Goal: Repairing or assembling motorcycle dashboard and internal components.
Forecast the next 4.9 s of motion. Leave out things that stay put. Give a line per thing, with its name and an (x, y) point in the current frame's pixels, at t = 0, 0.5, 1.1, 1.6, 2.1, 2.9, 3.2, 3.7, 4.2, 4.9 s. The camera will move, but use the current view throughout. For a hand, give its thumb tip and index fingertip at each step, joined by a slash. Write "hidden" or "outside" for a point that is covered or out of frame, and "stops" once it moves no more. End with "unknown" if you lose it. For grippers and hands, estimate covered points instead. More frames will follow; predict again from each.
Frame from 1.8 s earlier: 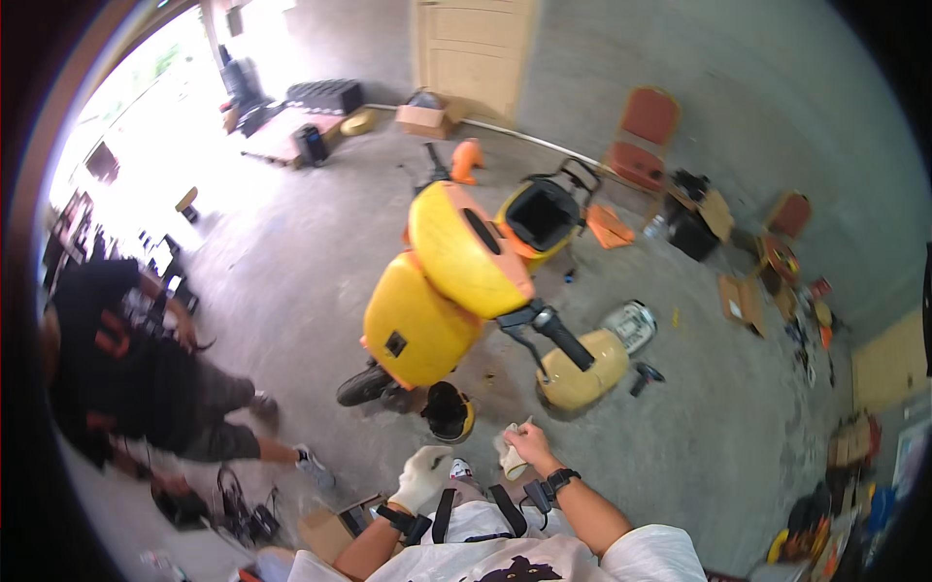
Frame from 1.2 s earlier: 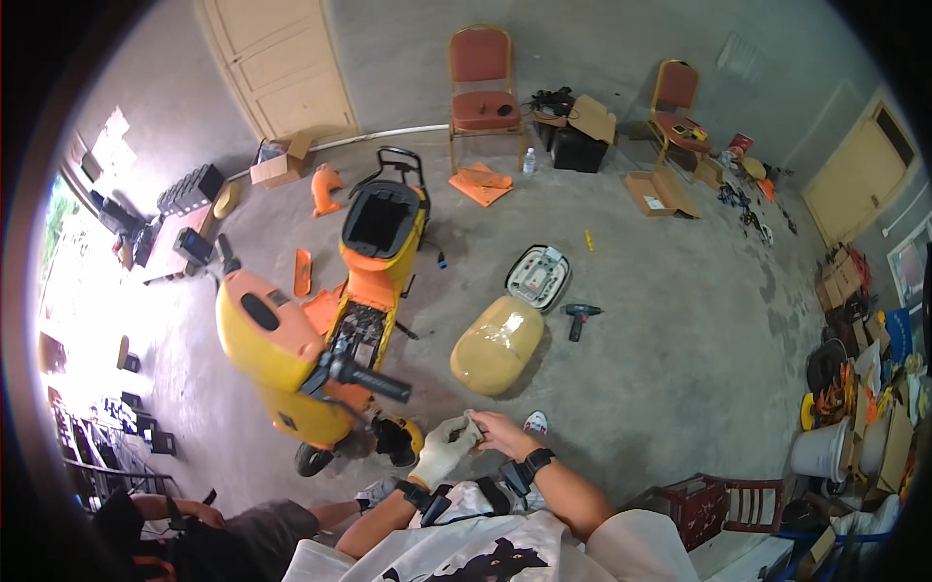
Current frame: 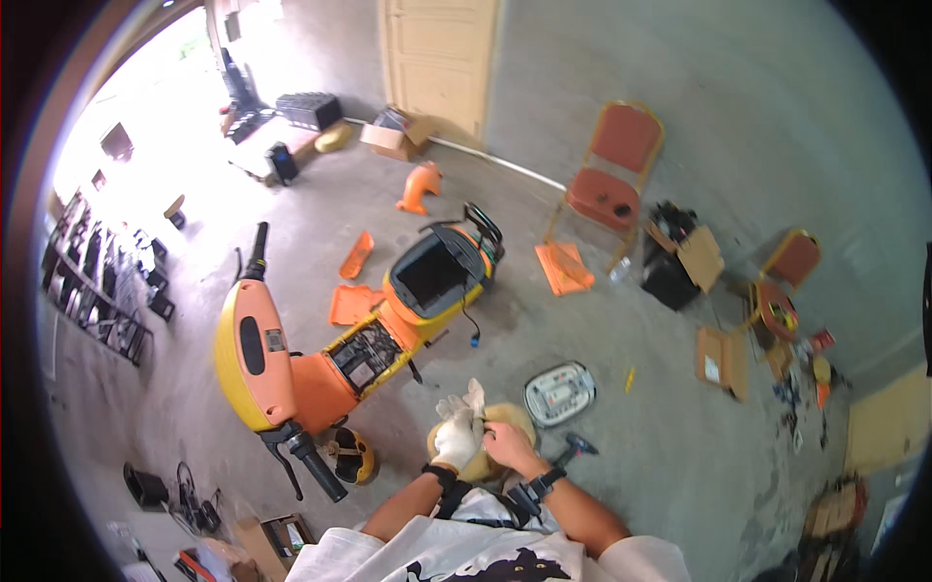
left hand: (479, 419)/(473, 419) (517, 403)/(511, 398) (533, 400)/(532, 390) (541, 410)/(532, 404) (549, 399)/(542, 383) (554, 405)/(551, 402) (589, 431)/(577, 413) (565, 428)/(565, 412) (545, 431)/(552, 422) (533, 454)/(533, 442)
right hand: (486, 433)/(488, 434) (513, 375)/(513, 376) (527, 349)/(499, 356) (546, 346)/(513, 352) (539, 336)/(521, 341) (543, 357)/(531, 363) (547, 366)/(537, 373) (553, 384)/(543, 390) (552, 408)/(543, 413) (504, 429)/(502, 430)

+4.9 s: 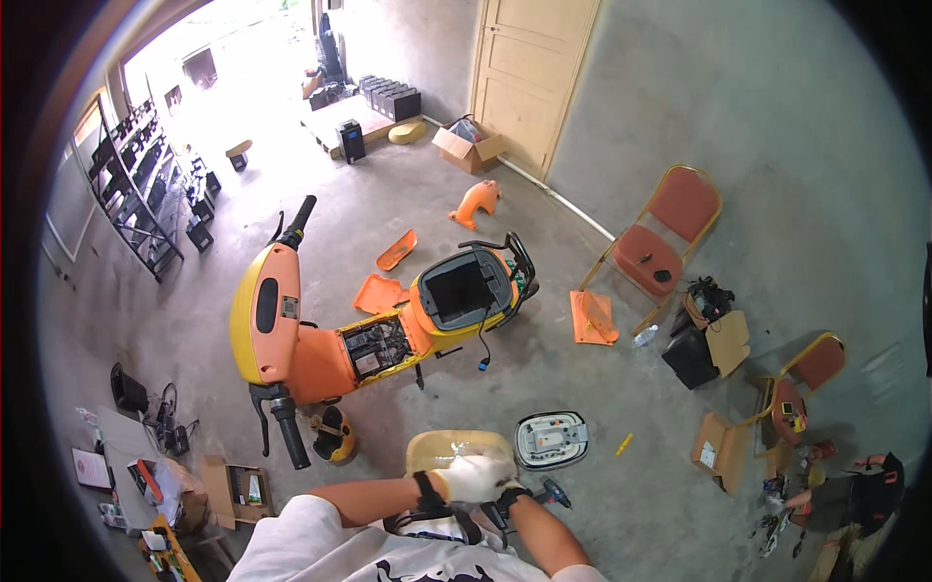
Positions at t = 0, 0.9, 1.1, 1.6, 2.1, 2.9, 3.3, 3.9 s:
left hand: (498, 488)/(502, 477) (330, 459)/(327, 429) (318, 463)/(317, 435) (303, 460)/(304, 434) (309, 466)/(295, 437) (456, 340)/(450, 324) (460, 340)/(456, 315) (459, 330)/(447, 307)
right hand: (481, 456)/(480, 456) (501, 464)/(509, 473) (490, 455)/(497, 466) (543, 452)/(551, 461) (534, 354)/(541, 357) (523, 268)/(522, 272) (518, 271)/(524, 266) (558, 454)/(553, 462)

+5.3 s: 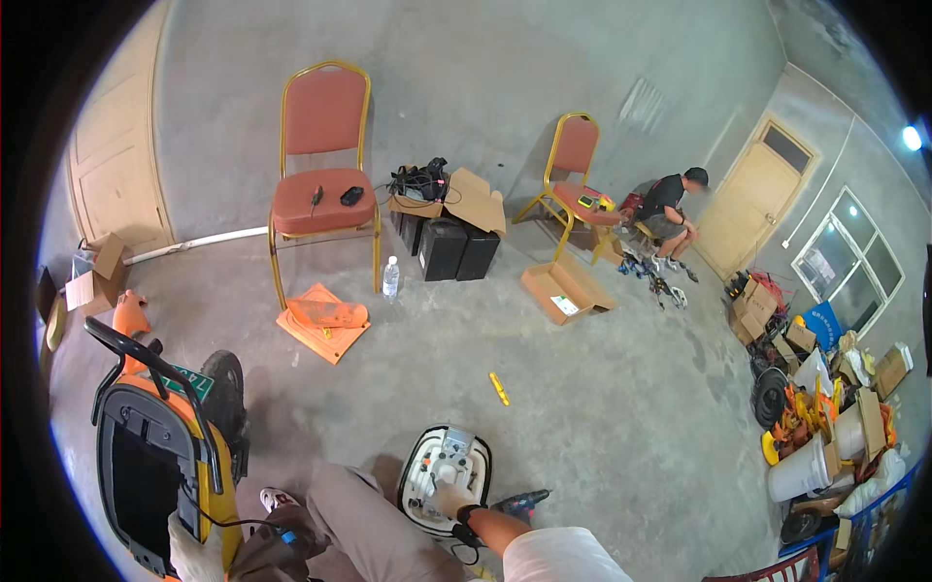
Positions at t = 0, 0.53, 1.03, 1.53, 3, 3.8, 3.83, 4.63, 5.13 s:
L-shaped metal socket wrench: hidden hidden (307, 399) (205, 428) (166, 456) (199, 427) (199, 427) (180, 445) (167, 457)
left hand: (208, 536)/(173, 515) (212, 527)/(180, 516) (220, 524)/(195, 532) (225, 519)/(201, 533) (191, 514)/(187, 506) (180, 506)/(193, 516) stops
right hand: (433, 493)/(438, 489) (444, 494)/(448, 492) (319, 411)/(321, 425) (210, 426)/(227, 439) (184, 466)/(183, 485) (209, 423)/(240, 434) (209, 421)/(240, 433) (161, 468)/(160, 489) (186, 461)/(197, 473)

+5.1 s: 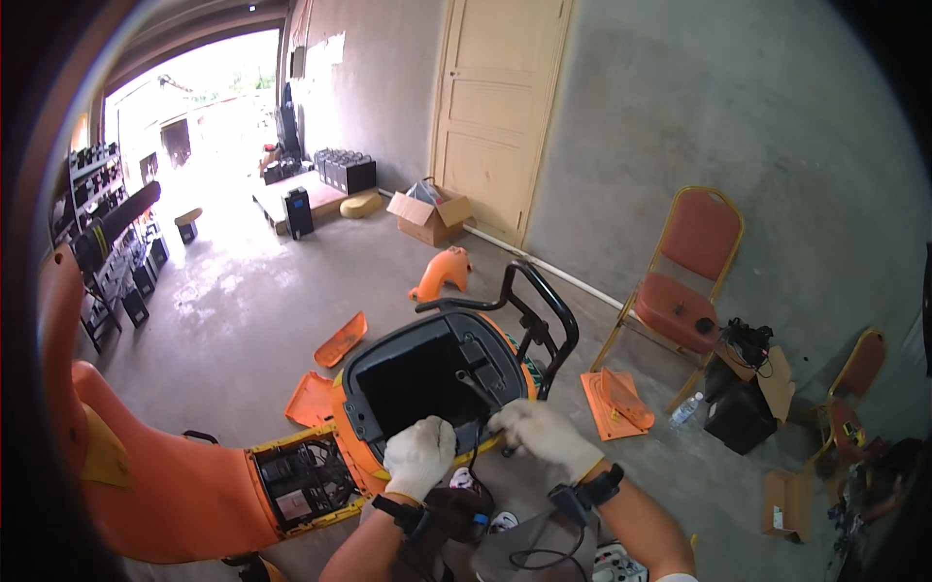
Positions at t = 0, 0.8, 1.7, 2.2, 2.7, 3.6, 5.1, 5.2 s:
L-shaped metal socket wrench: (482, 394) (506, 403) (525, 405) (515, 395) (514, 392) (486, 397) (511, 400) (498, 407)
right hand: (501, 412)/(493, 425) (517, 413)/(519, 445) (536, 412)/(532, 427) (527, 397)/(540, 424) (527, 395)/(540, 423) (470, 414)/(454, 428) (520, 415)/(518, 442) (497, 419)/(488, 442)

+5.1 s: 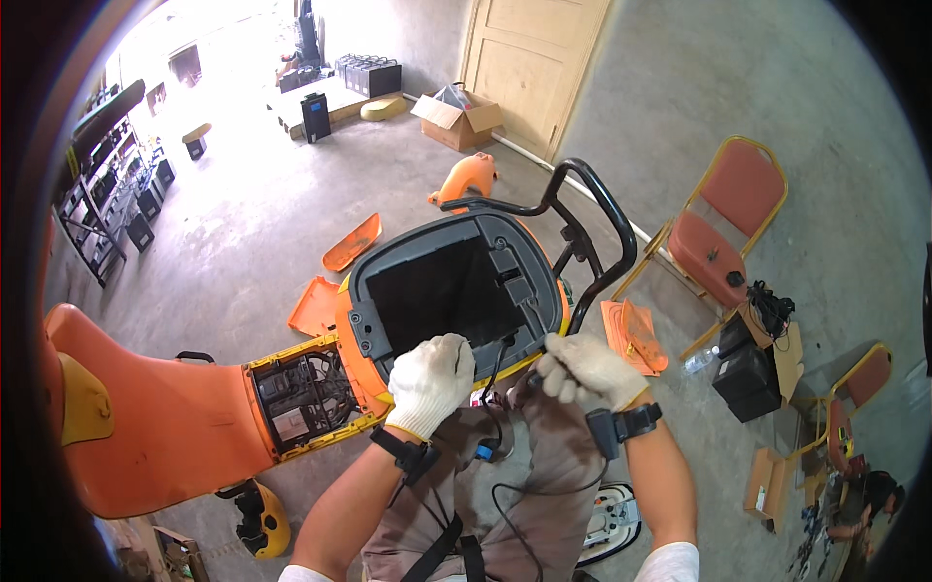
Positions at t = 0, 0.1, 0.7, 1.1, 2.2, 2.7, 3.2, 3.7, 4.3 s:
L-shaped metal socket wrench: (540, 322) (526, 328) (495, 258) (539, 321) (550, 313) (547, 330) stops
right hand: (548, 340)/(542, 370) (523, 342)/(510, 367) (471, 260)/(452, 264) (560, 327)/(548, 354) (570, 313)/(590, 343) (557, 339)/(557, 373) (491, 290)/(474, 292) (543, 343)/(529, 351) (558, 336)/(549, 367)

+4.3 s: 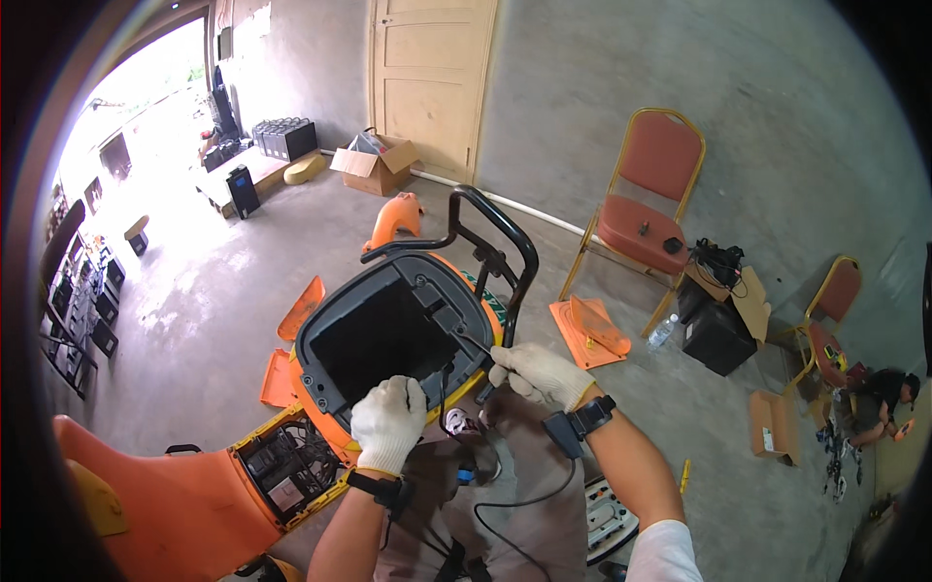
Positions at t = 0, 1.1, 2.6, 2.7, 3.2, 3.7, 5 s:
L-shaped metal socket wrench: (478, 346) (449, 338) (473, 333) (473, 332) (463, 325) (461, 329) (416, 329)
left hand: (413, 384)/(405, 391) (412, 393)/(400, 377) (440, 394)/(410, 383) (440, 394)/(410, 383) (423, 399)/(408, 374) (414, 395)/(402, 371) (392, 397)/(387, 395)
right hand: (496, 351)/(496, 382) (430, 351)/(420, 366) (487, 332)/(501, 361) (489, 330)/(503, 359) (479, 329)/(485, 346) (475, 329)/(482, 355) (406, 355)/(405, 368)

